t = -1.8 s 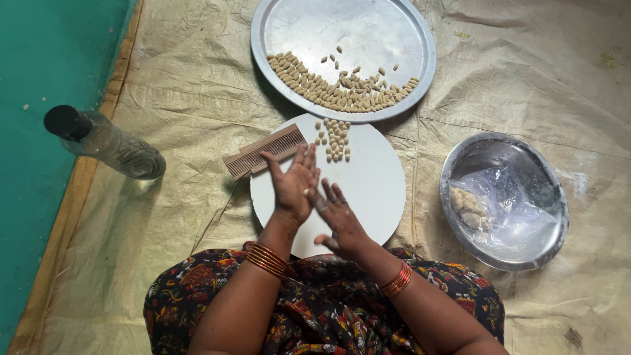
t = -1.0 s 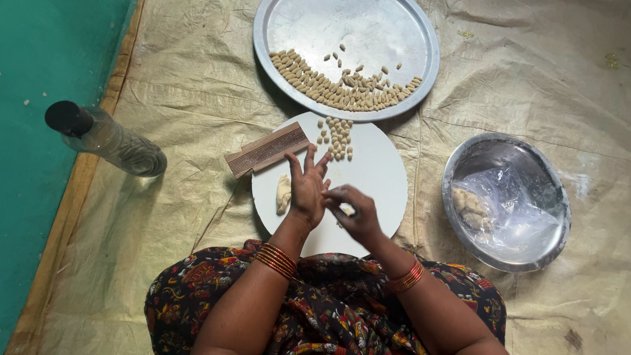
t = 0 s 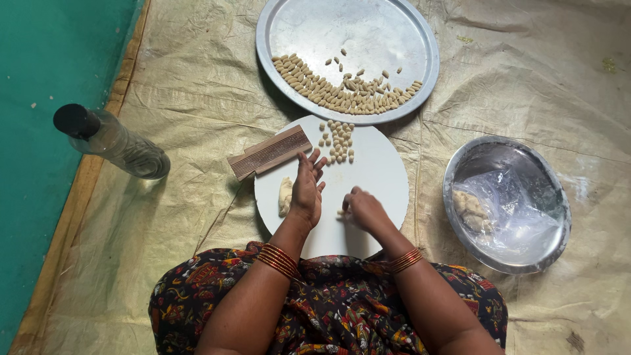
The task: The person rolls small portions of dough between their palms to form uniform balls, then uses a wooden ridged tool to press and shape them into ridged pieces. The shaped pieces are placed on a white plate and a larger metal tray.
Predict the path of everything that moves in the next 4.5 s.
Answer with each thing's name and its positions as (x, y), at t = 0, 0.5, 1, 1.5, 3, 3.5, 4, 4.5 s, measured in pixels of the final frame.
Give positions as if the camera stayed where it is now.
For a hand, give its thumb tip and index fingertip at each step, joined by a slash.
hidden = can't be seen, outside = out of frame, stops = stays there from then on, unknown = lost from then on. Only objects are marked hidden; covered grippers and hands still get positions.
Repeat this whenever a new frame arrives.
small dough piece: (343, 212) (347, 190) (356, 189) (353, 181) (355, 182) (352, 182) stops
left hand: (297, 155)/(318, 151) (346, 179)/(350, 174) (340, 182)/(344, 176) (345, 180)/(349, 179) (350, 183)/(352, 178) (347, 179)/(350, 176) (349, 181)/(350, 175) (349, 182)/(348, 168)
right hand: (346, 215)/(348, 212) (345, 191)/(347, 186) (354, 194)/(352, 186) (350, 188)/(350, 175) (353, 185)/(355, 175) (358, 184)/(353, 173) (358, 188)/(357, 184) (355, 183)/(353, 175)

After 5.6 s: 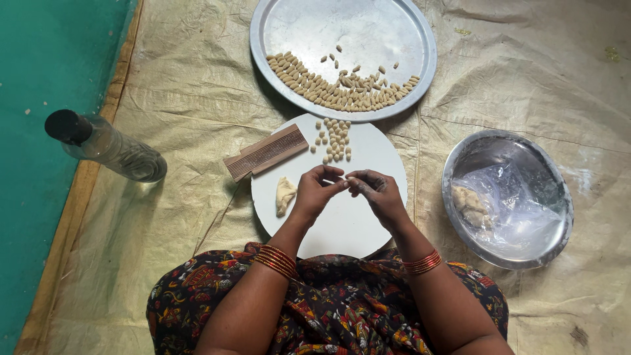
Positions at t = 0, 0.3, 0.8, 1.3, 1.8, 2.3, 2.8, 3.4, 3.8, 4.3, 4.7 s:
small dough piece: hidden hidden (347, 180) (333, 185) (329, 197) hidden hidden (318, 191) (318, 190) (318, 194) (317, 197)
left hand: (348, 183)/(342, 174) (341, 172)/(340, 166) (339, 170)/(341, 168) (326, 161)/(341, 165) (309, 157)/(345, 152) (290, 161)/(324, 141) (284, 161)/(310, 143) (274, 159)/(303, 137) (278, 160)/(309, 140) (272, 156)/(304, 136) (279, 156)/(304, 145)
right hand: (353, 181)/(347, 178) (354, 189)/(343, 180) (355, 185)/(348, 170) (349, 191)/(340, 182) (330, 199)/(332, 194) (322, 223)/(326, 173) (323, 238)/(320, 186) (315, 230)/(325, 176) (316, 230)/(323, 178) (318, 237)/(315, 187) (322, 205)/(320, 195)

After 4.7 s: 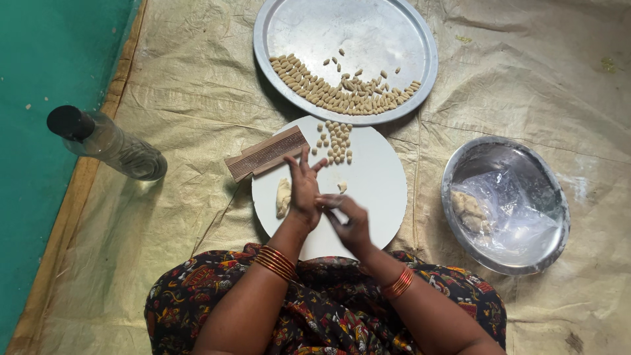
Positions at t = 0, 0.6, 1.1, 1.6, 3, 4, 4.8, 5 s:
wooden comb: (267, 154) (267, 154) (267, 154) (267, 154) (267, 154) (267, 154) (274, 157) (277, 162)
small dough piece: (342, 186) (341, 186) (325, 204) (314, 195) hidden hidden (380, 171) (383, 171)
small dough piece: (318, 202) (346, 169) stops
left hand: (281, 160)/(305, 149) (294, 158)/(306, 151) (298, 161)/(314, 153) (278, 158)/(302, 142) (274, 166)/(304, 149) (278, 164)/(308, 150) (254, 180)/(241, 148) (264, 190)/(249, 164)
right hand: (322, 209)/(320, 200) (343, 196)/(345, 181) (326, 203)/(324, 200) (314, 236)/(318, 183) (320, 254)/(315, 195) (320, 230)/(316, 186) (381, 172)/(375, 165) (389, 168)/(381, 165)

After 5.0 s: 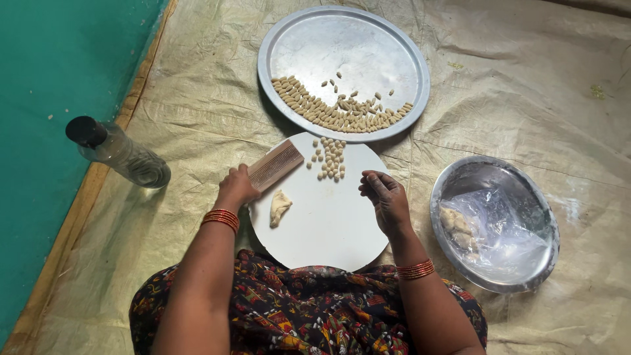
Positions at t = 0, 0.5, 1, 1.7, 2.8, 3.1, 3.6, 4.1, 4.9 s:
wooden comb: (269, 169) (314, 191) (338, 231) stops
small dough piece: (365, 178) (377, 172) (373, 185) (359, 197) (359, 197) (357, 200) (350, 207) (347, 209) (345, 220)
left hand: (257, 196)/(244, 171) (303, 228)/(282, 198) (347, 258)/(322, 242) (342, 249)/(324, 246) (338, 244)/(330, 246) stops
right hand: (371, 177)/(364, 174) (379, 176)/(380, 164) (373, 184)/(370, 176) (357, 199)/(355, 191) (358, 194)/(358, 192) (354, 198)/(354, 197) (349, 206)/(350, 203) (349, 209)/(351, 206) (344, 218)/(358, 211)

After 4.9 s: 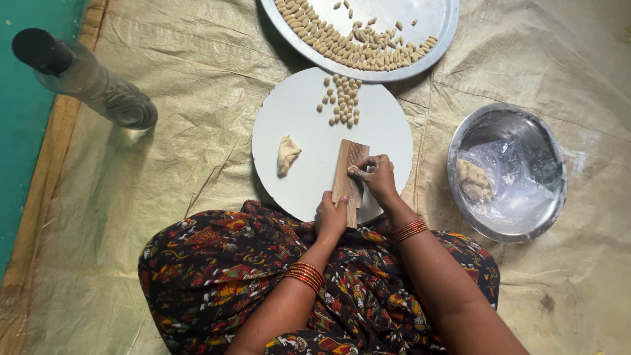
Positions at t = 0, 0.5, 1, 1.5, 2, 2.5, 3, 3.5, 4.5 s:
small dough piece: (351, 172) (352, 155) (355, 146) (376, 113) stops
small dough piece: (349, 125) (349, 125) (349, 125) (351, 124) (369, 133) (380, 135) (356, 159) (351, 170) (350, 159)
right hand: (350, 170)/(365, 162) (351, 151)/(367, 151) (354, 157)/(355, 143) (357, 136)/(354, 124) (367, 134)/(372, 129) (377, 133)/(375, 134) (356, 159)/(355, 155) (349, 168)/(361, 161) (349, 165)/(357, 150)

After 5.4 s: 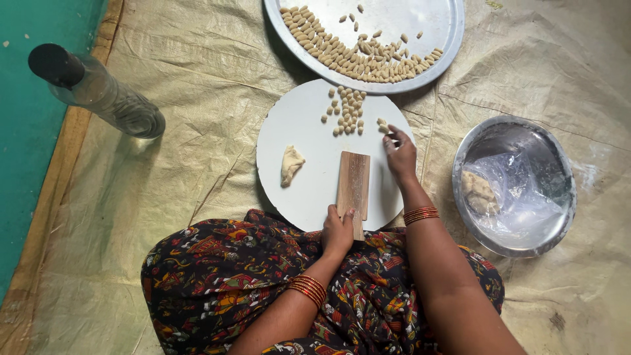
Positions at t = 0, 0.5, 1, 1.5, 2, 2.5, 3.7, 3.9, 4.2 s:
small dough ball: (360, 132) (364, 148) (388, 145) (354, 176) (356, 167) (359, 162) hidden hidden (391, 143)
right hand: (385, 139)/(389, 126) (363, 147)/(366, 140) (388, 145)/(386, 141) (360, 163)/(366, 162) (352, 163)/(371, 160) (363, 151)/(366, 152) (363, 142)/(361, 126) (368, 145)/(368, 140) (391, 141)/(391, 135)

